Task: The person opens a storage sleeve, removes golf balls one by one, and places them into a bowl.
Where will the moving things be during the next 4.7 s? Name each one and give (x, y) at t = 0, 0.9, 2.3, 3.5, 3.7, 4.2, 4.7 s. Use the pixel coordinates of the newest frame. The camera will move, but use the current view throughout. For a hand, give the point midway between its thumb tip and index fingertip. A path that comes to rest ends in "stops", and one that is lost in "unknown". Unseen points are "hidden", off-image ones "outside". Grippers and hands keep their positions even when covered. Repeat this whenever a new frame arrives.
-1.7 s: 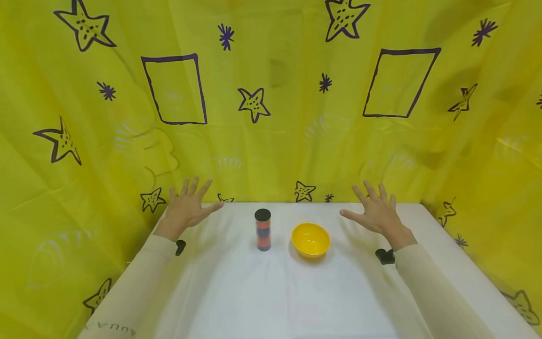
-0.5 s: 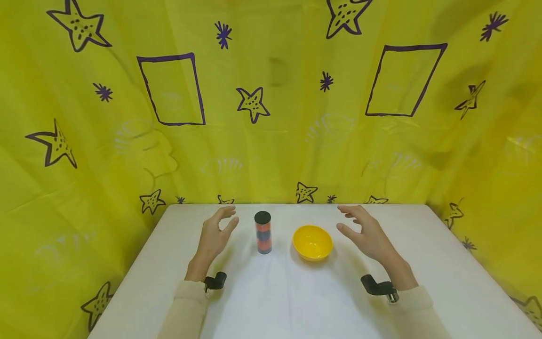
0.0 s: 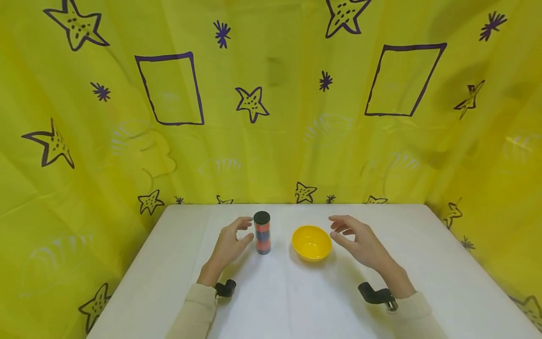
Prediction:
clear plastic tube sleeve: (263, 234) (264, 236) (282, 248) (282, 250) (282, 251) (280, 253) (279, 256)
black round cap: (262, 218) (263, 219) (298, 247) (300, 248) (300, 249) (298, 251) (297, 255)
orange golf ball: (263, 227) (264, 228) (288, 248) (289, 249) (289, 251) (287, 253) (286, 256)
blue golf ball: (263, 236) (264, 237) (277, 248) (276, 250) (275, 252) (273, 253) (273, 256)
left hand: (255, 228) (270, 235) (288, 250) (287, 255) (287, 255) (285, 258) (284, 261)
right hand: (334, 228) (311, 250) (302, 250) (303, 251) (302, 253) (300, 256) (300, 260)

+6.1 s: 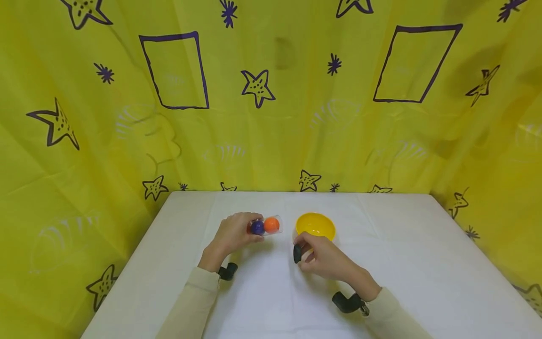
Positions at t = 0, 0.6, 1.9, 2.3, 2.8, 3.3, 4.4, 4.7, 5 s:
clear plastic tube sleeve: (262, 226) (267, 228) (271, 226) (275, 225) (280, 229) stops
black round cap: (297, 253) (296, 263) (297, 268) stops
orange golf ball: (272, 225) (277, 226) (282, 226) (287, 226) (292, 231) (304, 233) (310, 231) (316, 225) (322, 223)
blue golf ball: (257, 227) (262, 228) (267, 226) (270, 224) (276, 228) (287, 230) stops
orange golf ball: (248, 228) (253, 227) (256, 226) (258, 224) (264, 226) (271, 227) stops
left hand: (267, 232) (273, 232) (277, 228) (280, 227) (285, 231) stops
right hand: (301, 256) (299, 266) (305, 246) (305, 235) (304, 235) (306, 237) (312, 233) (319, 227) (325, 224)

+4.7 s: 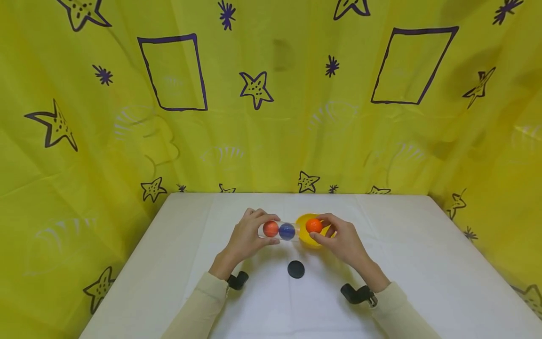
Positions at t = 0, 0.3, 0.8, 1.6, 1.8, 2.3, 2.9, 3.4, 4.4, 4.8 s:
orange golf ball: (314, 226) (320, 224) (322, 225) (322, 229) (322, 230) (314, 238) stops
blue golf ball: (287, 232) (286, 231) (285, 231) (285, 230) (285, 230) (282, 230) (272, 228) (273, 229) (275, 230) (282, 231)
orange golf ball: (271, 229) (270, 228) (269, 228) (266, 227) (262, 227) (260, 227) (260, 227) (262, 227) (262, 228) (266, 229)
right hand: (317, 228) (323, 225) (327, 227) (327, 231) (327, 231) (329, 229) (327, 227) (319, 229) (307, 237) (305, 239)

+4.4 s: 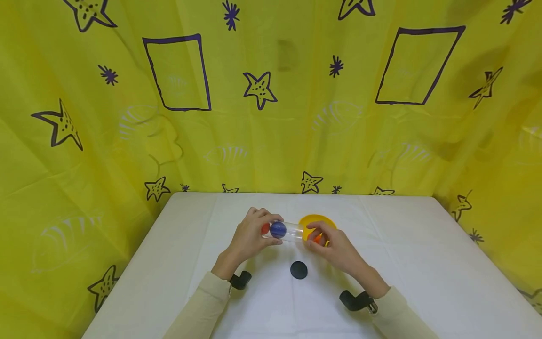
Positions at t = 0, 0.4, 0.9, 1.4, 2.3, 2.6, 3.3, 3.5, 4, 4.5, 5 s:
blue golf ball: (278, 230) (285, 232) (300, 236) (303, 236) (306, 236) (306, 236) (313, 230) (317, 228) (325, 224) (329, 226) (328, 230)
orange golf ball: (265, 228) (269, 229) (283, 232) (285, 232) stops
right hand: (310, 238) (308, 239) (309, 240) (309, 240) (310, 240) (310, 239) (317, 233) (321, 230) (329, 226) (334, 228) (333, 231)

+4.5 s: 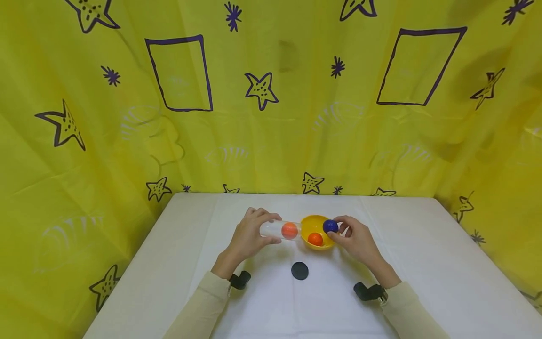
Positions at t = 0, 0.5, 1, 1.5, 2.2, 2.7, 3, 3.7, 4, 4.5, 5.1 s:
blue golf ball: (330, 227) (329, 230) (323, 236) stops
orange golf ball: (289, 231) (289, 231) (289, 230) (289, 231) (291, 231) (294, 233) (299, 235) (302, 235) (303, 235) (310, 238) (317, 231)
right hand: (335, 228) (334, 232) (337, 230) (336, 227) (322, 233) (311, 242) (310, 242) (310, 242) (310, 241) (311, 241) (319, 234)

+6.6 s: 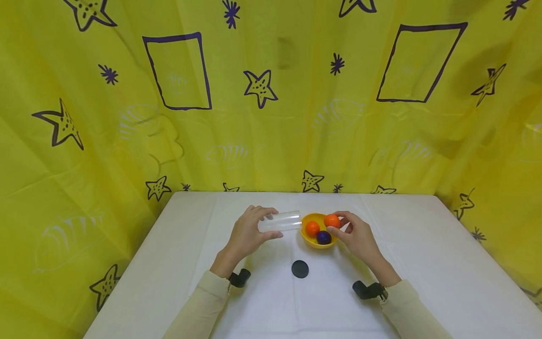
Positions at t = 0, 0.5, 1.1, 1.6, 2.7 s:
orange golf ball: (332, 221) (332, 223) (332, 225) (324, 229) (324, 229)

